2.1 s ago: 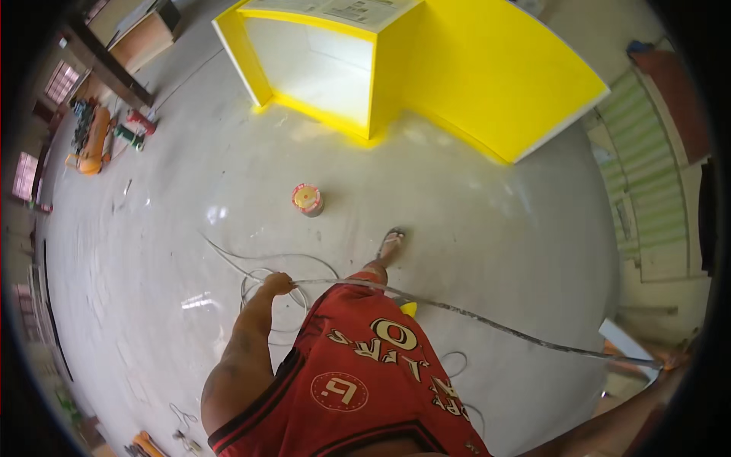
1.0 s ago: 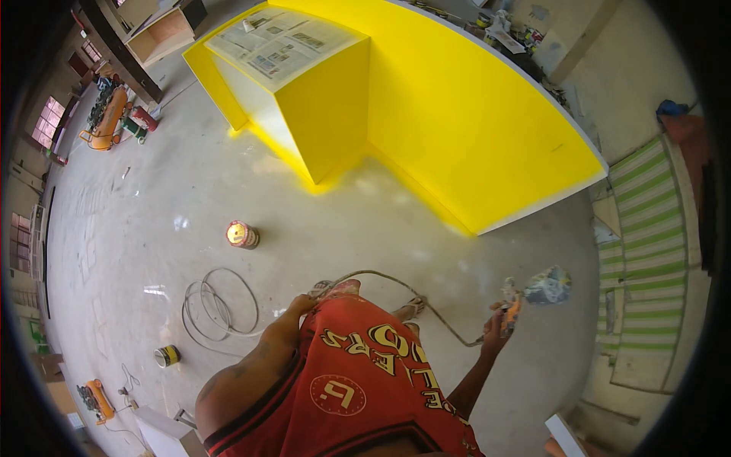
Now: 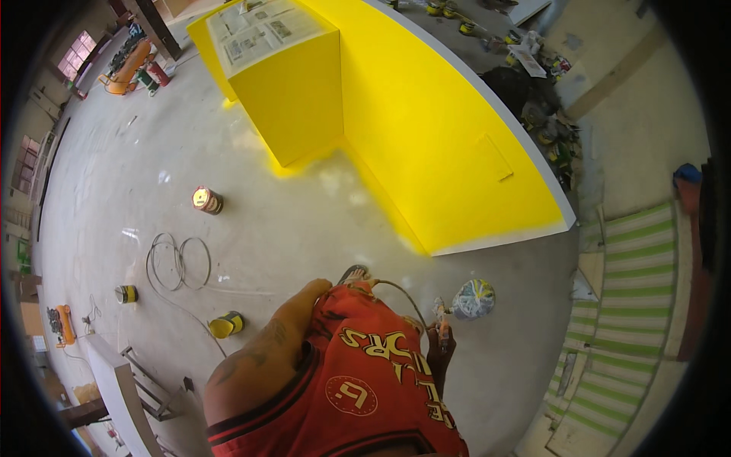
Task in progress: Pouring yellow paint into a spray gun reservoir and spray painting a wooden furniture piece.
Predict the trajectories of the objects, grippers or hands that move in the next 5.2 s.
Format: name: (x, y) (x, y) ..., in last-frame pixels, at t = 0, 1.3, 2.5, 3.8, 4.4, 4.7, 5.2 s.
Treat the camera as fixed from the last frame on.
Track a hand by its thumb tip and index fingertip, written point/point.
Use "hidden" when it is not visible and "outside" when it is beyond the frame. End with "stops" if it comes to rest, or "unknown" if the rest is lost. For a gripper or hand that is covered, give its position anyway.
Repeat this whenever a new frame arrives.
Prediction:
orange spray gun with metal cup: (449, 315) (493, 337) (352, 300) (238, 179) (179, 183) (190, 195) (183, 242)
round spray gun cup lid: (477, 296) (498, 311) (366, 257) (235, 109) (200, 154) (211, 175) (188, 246)
long gray air hose: (383, 282) (432, 335) (264, 404) (209, 238) (155, 246) (174, 286) (172, 242)
left hand: (331, 294)/(328, 293) (391, 344)/(381, 343) (321, 382)/(319, 375) (222, 213)/(231, 211) (174, 213)/(176, 207) (179, 236)/(183, 225) (198, 265)/(199, 252)
right hand: (433, 330)/(434, 325) (489, 352)/(487, 347) (347, 322)/(342, 308) (217, 166)/(218, 159) (159, 218)/(177, 199) (154, 217)/(175, 210) (173, 232)/(180, 232)

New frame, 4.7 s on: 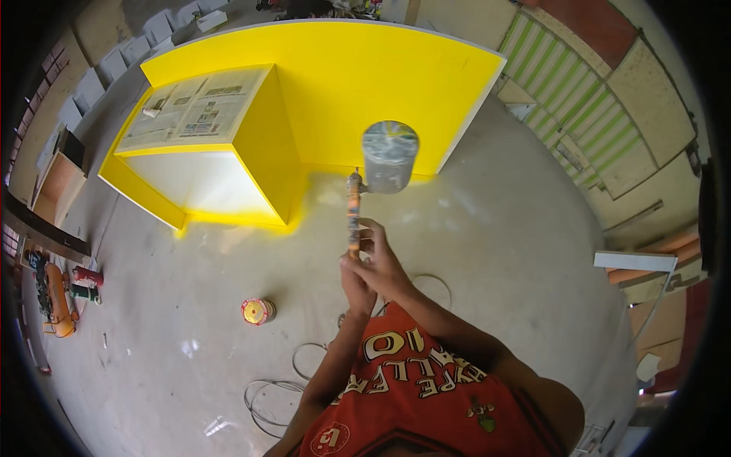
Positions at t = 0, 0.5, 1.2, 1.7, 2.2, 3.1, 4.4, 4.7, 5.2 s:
orange spray gun with metal cup: (362, 197) (421, 207) (438, 231) (423, 252) (401, 233) (400, 242) (374, 243) (351, 235) (369, 223)
round spray gun cup lid: (391, 141) (469, 152) (425, 193) (414, 215) (378, 174) (303, 268) (396, 339) (352, 313) (339, 296)
long gray air hose: (432, 276) (358, 285) (388, 263) (397, 264) (390, 262) (360, 279) (384, 316) (372, 288) (413, 242)
left hand: (370, 260)/(359, 251) (391, 279)/(382, 267) (431, 201)/(422, 170) (432, 231)/(425, 187) (401, 183)/(373, 157) (280, 271)/(299, 252) (387, 349)/(389, 338) (348, 314)/(352, 315) (338, 293)/(328, 300)
right hand: (344, 259)/(360, 225) (394, 226)/(390, 229) (436, 246)/(434, 238) (423, 266)/(415, 259) (404, 250)/(401, 244) (400, 264)/(396, 256) (384, 256)/(369, 253) (364, 247)/(356, 248) (384, 236)/(379, 237)

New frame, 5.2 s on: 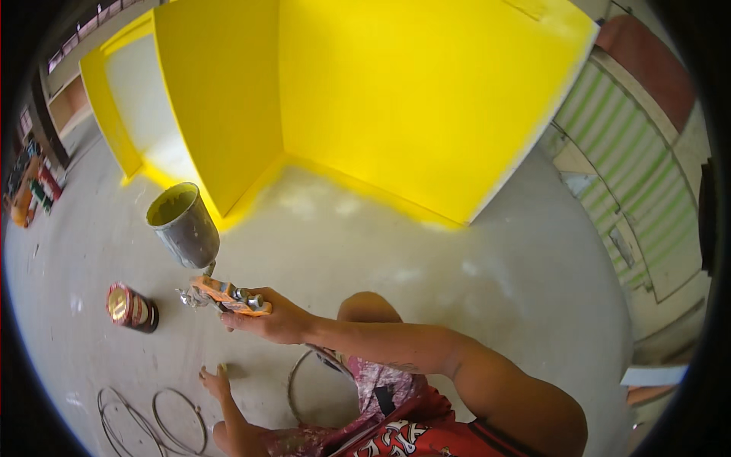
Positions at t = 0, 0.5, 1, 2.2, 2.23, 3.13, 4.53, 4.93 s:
orange spray gun with metal cup: (209, 280) (214, 277) (207, 302) (216, 388) (215, 388) (225, 413) stops
open yellow paint can with bent spout: outside outside outside outside outside (154, 448) (112, 414) (111, 417)
long gray air hose: (297, 366) (285, 390) (256, 420) (269, 421) (269, 421) outside stops
left hand: (219, 366)/(203, 368) outside outside outside outside outside (98, 421)/(96, 411) (95, 423)/(99, 416)
right hand: (226, 322)/(225, 320) (230, 316)/(228, 312) (217, 329)/(217, 329) (242, 413)/(239, 406) (242, 413)/(239, 406) (249, 425)/(240, 419) (242, 421)/(235, 415) (240, 422)/(233, 415)

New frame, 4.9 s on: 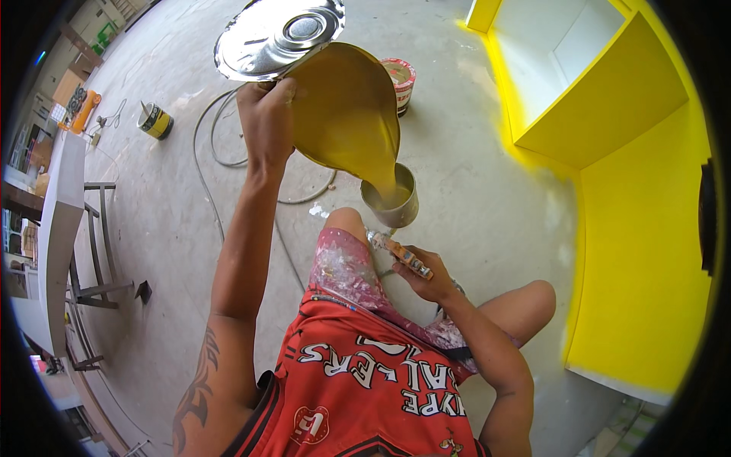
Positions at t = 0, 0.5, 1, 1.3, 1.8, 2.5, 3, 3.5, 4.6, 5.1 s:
orange spray gun with metal cup: (391, 240) (389, 239) (388, 239) (387, 239) (389, 242) (435, 227) (478, 213) (486, 220) (523, 236) (522, 235)
round spray gun cup lid: (386, 215) (386, 215) (386, 215) (386, 215) (386, 215) (386, 215) (386, 215) (386, 215) (387, 201) (461, 136)
open yellow paint can with bent spout: (339, 111) (335, 113) (326, 111) (311, 113) (277, 126) (225, 220) (217, 289) (230, 291) hidden hidden
long gray air hose: (286, 251) (284, 251) (283, 251) (281, 251) (277, 253) (383, 272) (377, 271) (376, 268) (466, 246) (451, 252)
left hand: (290, 85)/(305, 89) (288, 86)/(303, 89) (285, 85)/(299, 89) (279, 86)/(294, 87) (268, 94)/(274, 96) (205, 230)/(203, 220) (204, 303)/(202, 301) (217, 308)/(215, 306) (375, 217)/(394, 202) (452, 140)/(452, 127)
right hand: (396, 266)/(395, 252) (394, 265)/(392, 251) (392, 265)/(390, 251) (391, 267)/(389, 253) (391, 266)/(388, 253) (423, 260)/(422, 238) (457, 236)/(470, 211) (462, 239)/(476, 215) (499, 249)/(499, 243) (498, 248)/(501, 240)

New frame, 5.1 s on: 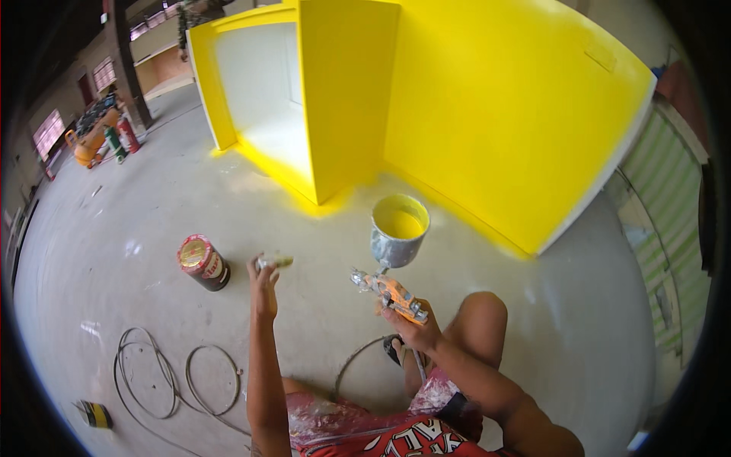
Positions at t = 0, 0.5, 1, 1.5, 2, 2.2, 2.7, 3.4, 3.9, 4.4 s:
orange spray gun with metal cup: (389, 280) (386, 275) (387, 282) (380, 278) (373, 277) (384, 271) (402, 259) (476, 161) (558, 144) (562, 203)
round spray gun cup lid: (274, 262) (374, 215) (385, 216) (380, 208) (412, 206) (429, 201) (459, 189) (557, 127) (583, 110) (584, 167)
long gray air hose: (356, 354) (358, 367) (358, 369) (360, 368) (392, 359) (392, 357) (413, 343) (485, 281) (463, 289) (482, 282)
left hand: (273, 270)/(265, 258) (389, 237)/(345, 205) (399, 241)/(362, 207) (393, 233)/(357, 202) (397, 223)/(367, 192) (413, 216)/(382, 186) (437, 206)/(415, 176) (386, 280)/(376, 273) (359, 326)/(348, 337) (400, 232)/(381, 243)
right hand: (384, 311)/(380, 302) (382, 307)/(376, 304) (381, 308)/(374, 298) (380, 308)/(373, 301) (375, 308)/(367, 288) (384, 303)/(376, 286) (404, 290)/(398, 286) (464, 181)/(459, 182) (544, 153)/(540, 155) (551, 215)/(548, 216)

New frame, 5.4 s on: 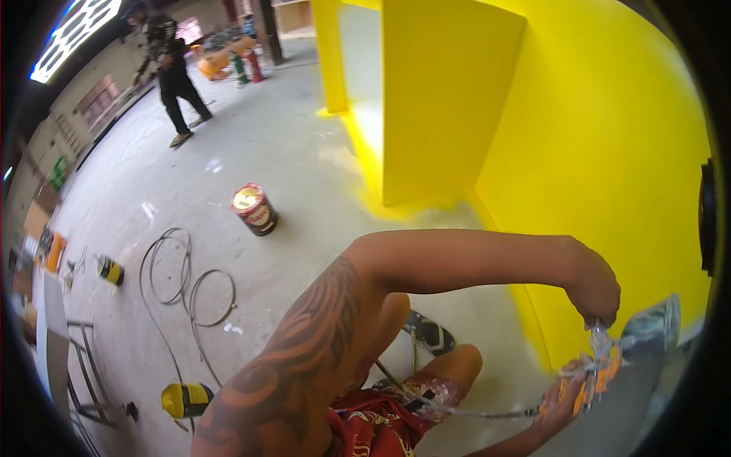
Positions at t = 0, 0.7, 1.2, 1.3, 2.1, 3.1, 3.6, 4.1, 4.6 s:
orange spray gun with metal cup: (611, 356) (594, 394) (595, 395) (593, 396) (598, 397) hidden (581, 374) (519, 388) (513, 389)
round spray gun cup lid: (670, 324) (663, 372) (661, 370) (662, 368) (657, 385) hidden (630, 362) (557, 383) (551, 386)
long gray air hose: (440, 406) (448, 396) (471, 387) (475, 387) (464, 379) (466, 373) (422, 328) (397, 340) (397, 341)
left hand: (588, 333)/(598, 326) (587, 352)/(592, 341) (590, 354)/(596, 344) (590, 353)/(598, 346) (467, 290)/(471, 288) (443, 275)/(444, 271) (458, 237)/(444, 231) (398, 289)/(402, 286) (397, 288)/(400, 283)
right hand: (581, 375)/(583, 365) (566, 406)/(576, 396) (569, 402)/(578, 392) (566, 402)/(575, 393) (571, 394)/(573, 391) (627, 434)/(619, 433) (563, 368)/(553, 370) (506, 379)/(501, 383) (501, 383)/(496, 385)

